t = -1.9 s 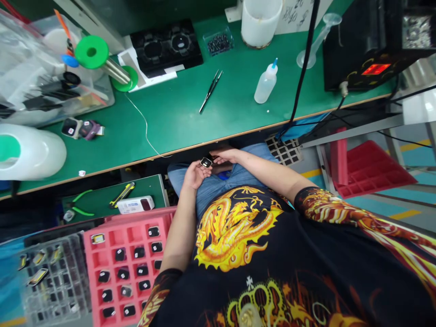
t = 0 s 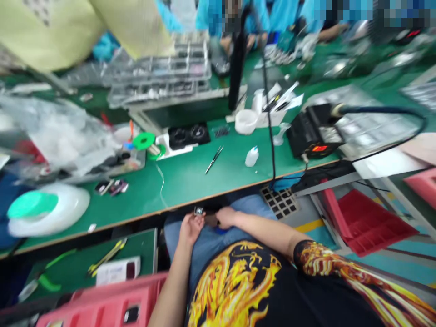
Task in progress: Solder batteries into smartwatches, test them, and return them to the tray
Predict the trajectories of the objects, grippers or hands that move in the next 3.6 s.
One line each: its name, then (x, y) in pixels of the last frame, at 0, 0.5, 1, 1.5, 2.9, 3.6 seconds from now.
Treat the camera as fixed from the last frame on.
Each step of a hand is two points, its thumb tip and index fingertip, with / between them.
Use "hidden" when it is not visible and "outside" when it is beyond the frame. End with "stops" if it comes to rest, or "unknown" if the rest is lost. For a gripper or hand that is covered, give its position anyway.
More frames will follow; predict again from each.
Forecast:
smartwatch with yellow battery: (199, 212) (200, 209) (186, 238) outside outside outside
dark purple smartwatch: outside outside outside outside outside (49, 320)
black square watch cover: hidden hidden hidden hidden (214, 221) (224, 213)
left hand: (196, 206)/(199, 208) (199, 213)/(200, 208) (190, 241)/(189, 233) outside outside (74, 313)/(51, 312)
right hand: (218, 224)/(219, 216) (215, 237)/(218, 232) unknown

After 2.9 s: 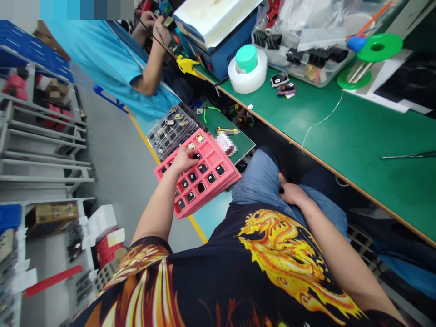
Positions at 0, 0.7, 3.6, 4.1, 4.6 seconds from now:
dark purple smartwatch: (196, 155) (226, 144) (167, 124) (164, 126) hidden
black square watch cover: (281, 190) (294, 197) (290, 201) stops
left hand: (198, 161)/(197, 154) (226, 152)/(228, 141) (173, 122)/(171, 124) (173, 124)/(170, 125) unknown
right hand: (279, 195)/(279, 189) (287, 200)/(291, 189) (284, 204)/(283, 199) stops

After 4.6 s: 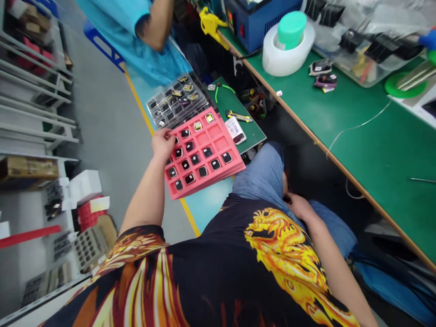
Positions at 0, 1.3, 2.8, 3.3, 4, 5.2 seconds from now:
white smartwatch with yellow battery: (185, 133) (213, 117) (229, 123) (295, 148) (298, 164) (313, 200)
black square watch cover: (287, 199) (287, 201) hidden hidden (369, 156) (366, 157)

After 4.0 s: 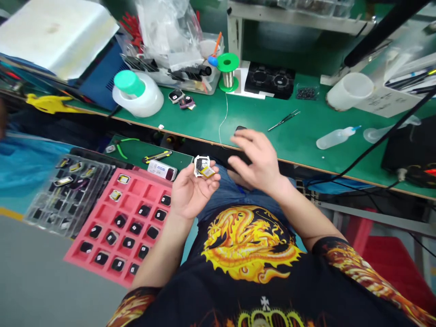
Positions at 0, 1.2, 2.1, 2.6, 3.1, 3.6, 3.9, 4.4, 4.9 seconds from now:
white smartwatch with yellow battery: (203, 167) (221, 187) (217, 195) (216, 198) (219, 196) (220, 195) (221, 194) (221, 182) (220, 179)
left hand: (196, 163)/(210, 163) (220, 180)/(227, 190) (216, 187)/(221, 198) (215, 192)/(214, 199) (213, 192)/(216, 198) (216, 187)/(223, 198) (217, 185)/(228, 196) (219, 180)/(230, 184) (220, 179)/(226, 183)
right hand: (230, 158)/(229, 140) (225, 178)/(228, 179) (221, 190)/(227, 191) (223, 193)/(224, 194) (222, 188)/(224, 189) (224, 183)/(226, 186) (226, 181)/(227, 185) (230, 183)/(231, 182) (230, 182)/(228, 185)

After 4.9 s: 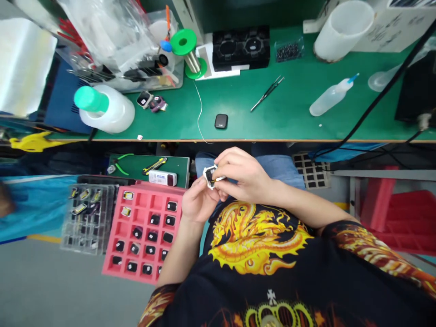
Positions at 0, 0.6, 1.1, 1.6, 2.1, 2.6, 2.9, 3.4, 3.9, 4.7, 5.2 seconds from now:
white smartwatch with yellow battery: (211, 176) (213, 175) (219, 176) (219, 181) (219, 181) (217, 183) (216, 184) (216, 187) stops
left hand: (208, 177)/(216, 180) (208, 171)/(214, 173) (213, 173)/(221, 177) (212, 176)/(226, 180) (212, 176)/(229, 181) (211, 179)/(228, 183) (210, 181)/(228, 186) stops
right hand: (216, 179)/(215, 183) (217, 173)/(214, 177) (220, 169)/(219, 170) (217, 169)/(220, 168) stops

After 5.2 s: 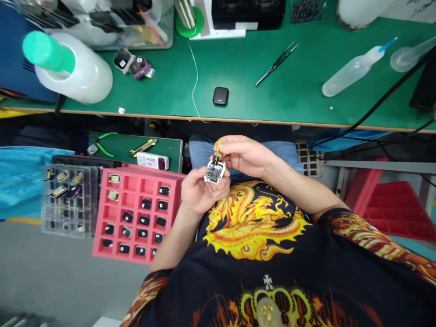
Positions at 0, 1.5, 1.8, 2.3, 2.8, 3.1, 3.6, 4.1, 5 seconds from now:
white smartwatch with yellow battery: (215, 172) (216, 172) (207, 161) (192, 158) (193, 157) (208, 162) (208, 168) (208, 169) (203, 160)
left hand: (207, 167)/(228, 174) (208, 169)/(229, 173) (202, 163)/(216, 159) (199, 167)/(193, 145) (194, 162)/(196, 147) (200, 160)/(214, 154) (200, 161)/(222, 160) (201, 161)/(224, 164) (205, 166)/(199, 149)
right hand: (215, 149)/(217, 151) (216, 150)/(218, 151) (215, 151)/(215, 148) (217, 155)/(206, 159) (215, 158)/(210, 157) (217, 142)/(218, 145) (217, 138)/(219, 141) (216, 141)/(215, 140) (216, 158)/(206, 157)

